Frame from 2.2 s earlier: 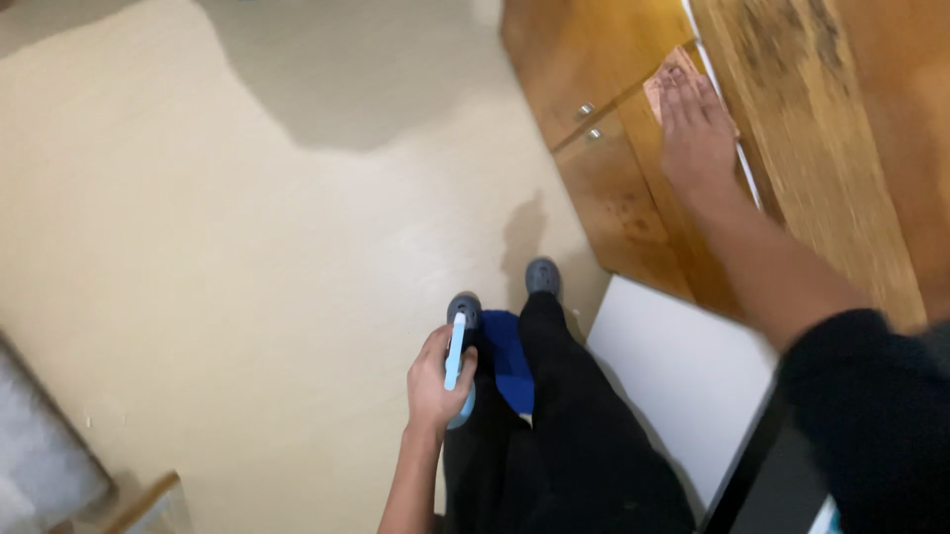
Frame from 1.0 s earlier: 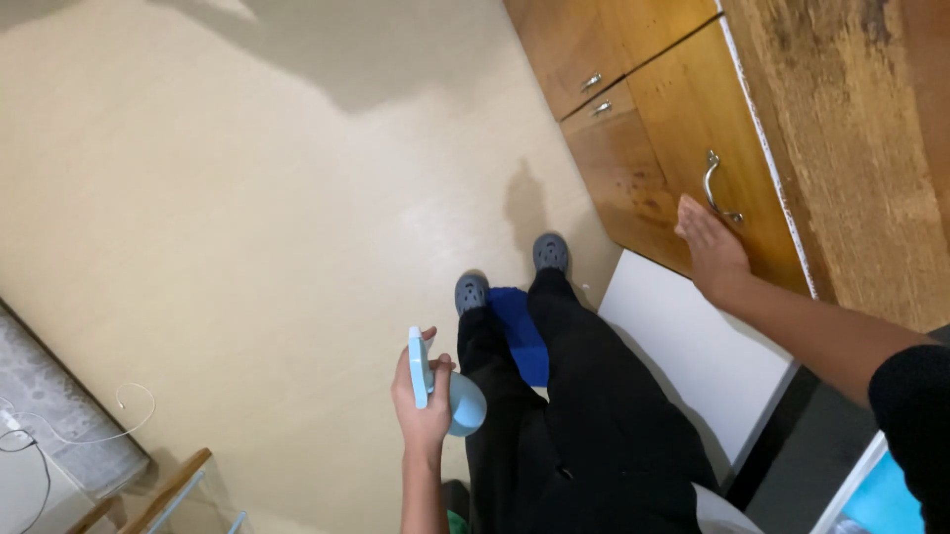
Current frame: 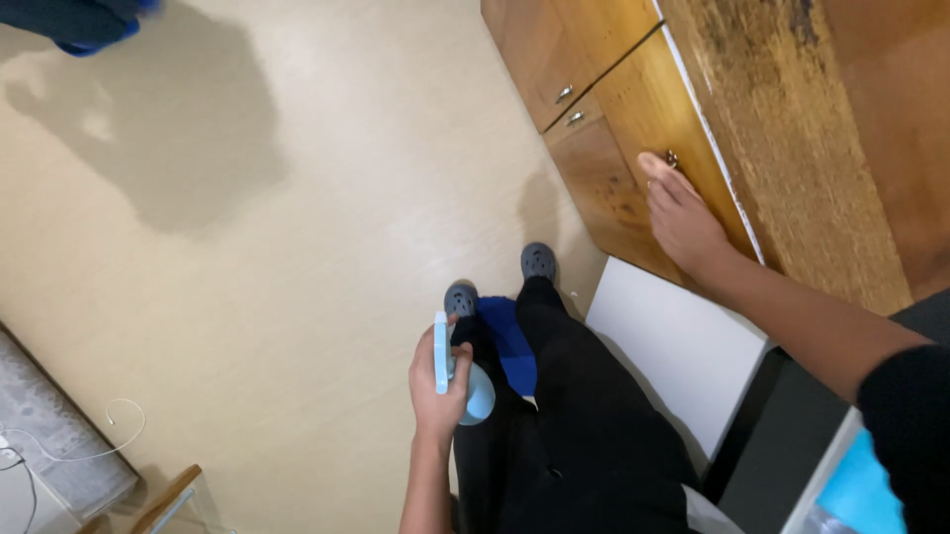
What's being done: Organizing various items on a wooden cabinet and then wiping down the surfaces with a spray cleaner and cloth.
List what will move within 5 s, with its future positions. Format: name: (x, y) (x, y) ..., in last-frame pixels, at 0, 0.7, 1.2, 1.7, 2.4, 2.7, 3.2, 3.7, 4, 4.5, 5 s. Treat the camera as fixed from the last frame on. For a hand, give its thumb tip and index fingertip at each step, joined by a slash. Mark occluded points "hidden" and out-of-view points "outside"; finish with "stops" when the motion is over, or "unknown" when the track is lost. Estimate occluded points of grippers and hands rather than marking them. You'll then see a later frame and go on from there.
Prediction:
light blue spray bottle: (460, 380) (460, 374) (609, 265) (597, 226) (479, 226) (493, 223) (486, 231) (483, 235) (477, 247) (522, 242) (518, 238)
peach cleaning cloth: (658, 171) (633, 99) (738, 162) (708, 107) outside (664, 112) (595, 6) outside outside (697, 81) (624, 73)
left hand: (464, 343)/(452, 317) (465, 341)/(449, 312) (643, 219)/(630, 205) (616, 223)/(602, 192) (485, 214)/(468, 190) (496, 207)/(479, 185) (496, 216)/(477, 191) (489, 215)/(467, 193) (484, 222)/(458, 202) (528, 217)/(504, 193) (523, 214)/(500, 189)
right hand: (665, 217)/(668, 185) (630, 131)/(611, 100) (720, 212)/(724, 161) (699, 152)/(698, 95) outside (666, 138)/(651, 113) (602, 72)/(587, 26) outside outside (688, 127)/(684, 106) (620, 113)/(609, 78)

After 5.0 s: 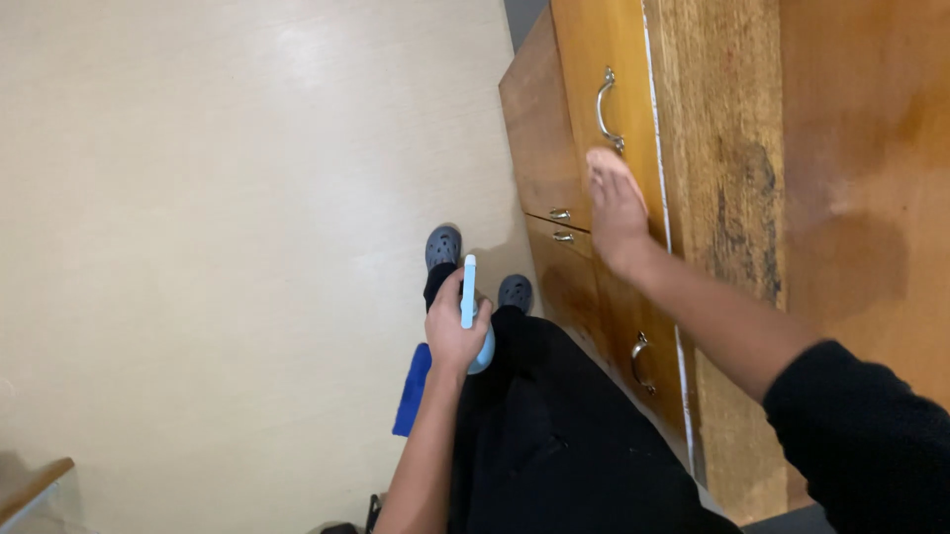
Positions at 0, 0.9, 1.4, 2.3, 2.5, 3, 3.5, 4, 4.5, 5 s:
light blue spray bottle: (475, 322) (485, 335) (503, 362) (449, 430) (453, 415) (437, 436) (416, 500) (474, 523) (892, 355) (867, 311)
peach cleaning cloth: (610, 171) (611, 277) (618, 459) (659, 233) (624, 215) (629, 287) (730, 483) outside (927, 497) (848, 473)
left hand: (484, 300)/(466, 269) (502, 319)/(491, 283) (526, 367)/(530, 330) (461, 414)/(451, 379) (465, 402)/(453, 367) (448, 420)/(440, 385) (436, 497)/(434, 448) outside/(512, 481) outside (764, 421)/(720, 389)
right hand: (599, 206)/(595, 171) (607, 323)/(603, 298) (642, 475)/(617, 414) (629, 265)/(630, 219) (601, 258)/(603, 217) (629, 310)/(621, 280) (703, 492)/(705, 455) outside/(820, 485) outside (921, 531)/(879, 463)

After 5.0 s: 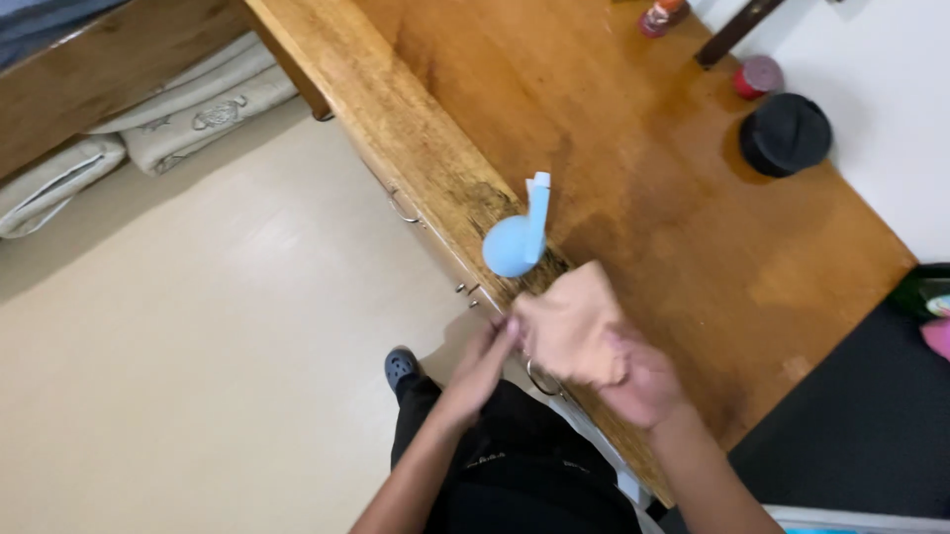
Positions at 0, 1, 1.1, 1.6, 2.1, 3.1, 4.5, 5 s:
light blue spray bottle: (518, 239) (518, 239) (519, 245) (441, 337) (422, 316) (536, 186) (503, 91) (489, 76)
peach cleaning cloth: (572, 325) (438, 314) (460, 309) (376, 360) (327, 367) (414, 171) outside (302, 48)
left hand: (507, 320)/(508, 319) (448, 316)/(462, 313) (460, 314)/(477, 318) (369, 355)/(383, 353) (318, 360)/(332, 356) (427, 165)/(401, 162) outside (295, 46)/(306, 38)
right hand: (607, 333)/(584, 311) (542, 264)/(587, 178) (506, 258)/(561, 174) (432, 313)/(433, 281) (391, 269)/(409, 270) (531, 151)/(568, 123) (489, 46)/(535, 35) (472, 38)/(507, 21)

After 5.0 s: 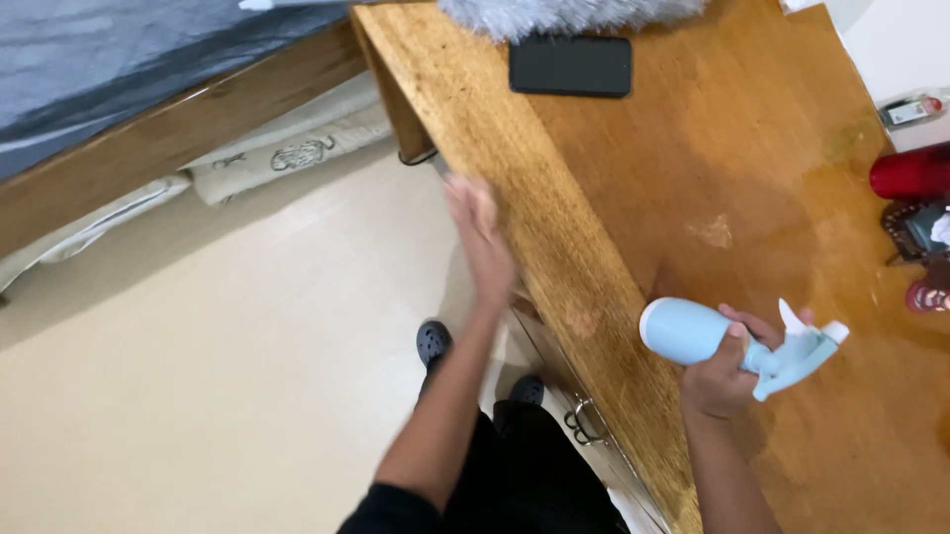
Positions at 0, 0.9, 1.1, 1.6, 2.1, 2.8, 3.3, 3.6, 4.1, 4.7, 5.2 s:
light blue spray bottle: (718, 340) outside outside outside outside outside outside outside outside (578, 513) (484, 247)
peach cleaning cloth: (472, 202) outside outside outside outside outside outside outside outside (451, 528) (397, 308)
left hand: (469, 206)/(477, 185) outside outside outside outside outside outside outside outside outside/(427, 491) (371, 308)/(387, 286)
right hand: (737, 326)/(782, 316) outside outside outside outside outside outside outside outside (542, 485)/(558, 445) (468, 188)/(479, 180)

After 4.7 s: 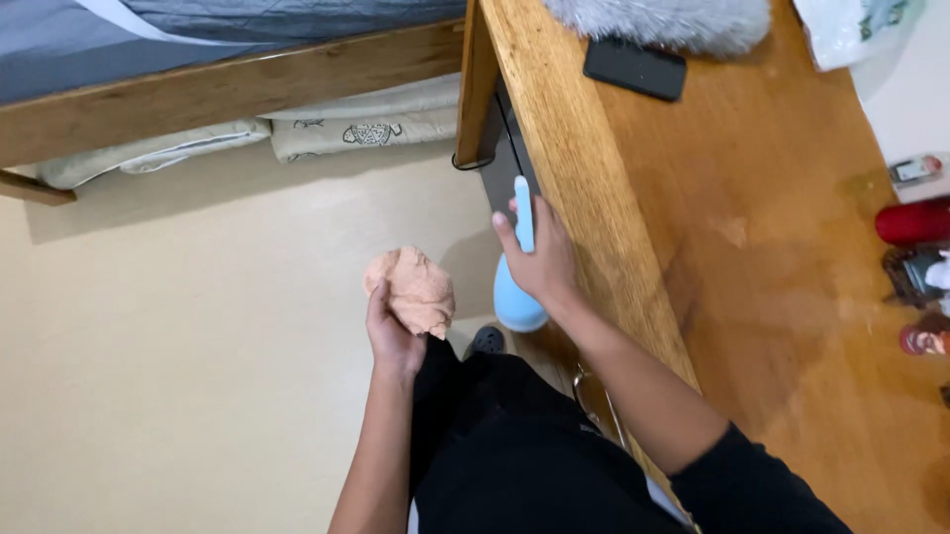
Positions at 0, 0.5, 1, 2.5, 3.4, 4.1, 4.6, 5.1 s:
light blue spray bottle: (521, 274) (489, 84) outside outside outside outside (547, 67) (482, 130)
peach cleaning cloth: (414, 291) (410, 125) outside outside outside outside outside (439, 1)
left hand: (378, 281)/(401, 258) (390, 113)/(406, 113) outside outside outside outside outside outside
right hand: (494, 220)/(515, 204) (485, 33)/(495, 30) outside outside outside outside unknown

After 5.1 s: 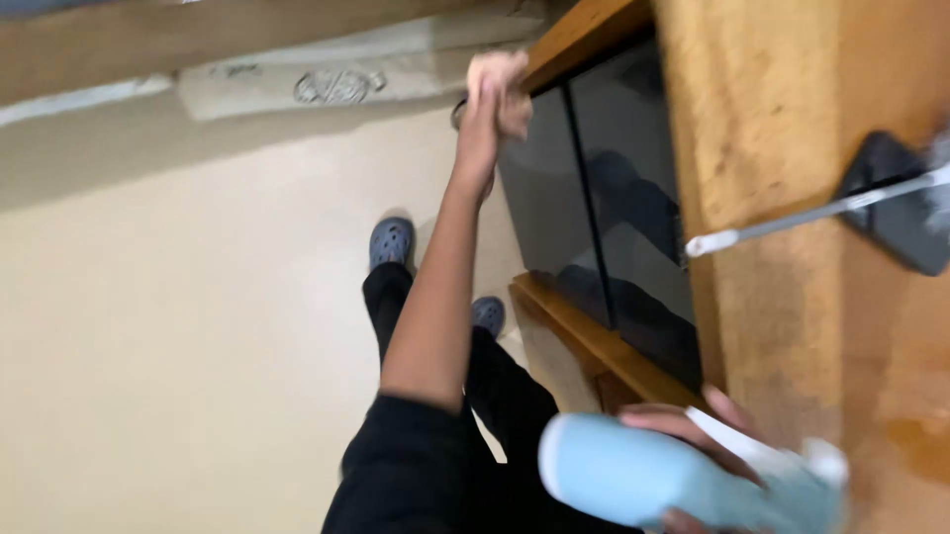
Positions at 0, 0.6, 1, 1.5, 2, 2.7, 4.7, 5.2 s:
light blue spray bottle: (668, 478) (630, 374) (626, 355) (591, 415) (572, 446) (537, 508) hidden hidden
peach cleaning cloth: (500, 89) (427, 427) (403, 426) (419, 425) (447, 385) (581, 162) (677, 378) (614, 291)
left hand: (488, 88)/(506, 76) (410, 411)/(431, 402) (389, 412)/(408, 401) (404, 410)/(424, 407) (430, 373)/(458, 372) (617, 193)/(603, 147) (691, 414)/(707, 376) (660, 341)/(632, 286)
right hand: (647, 513)/(629, 433) (638, 345)/(677, 314) (641, 318)/(654, 307) (614, 387)/(637, 367) (584, 426)/(598, 409) (530, 487)/(542, 454) unknown

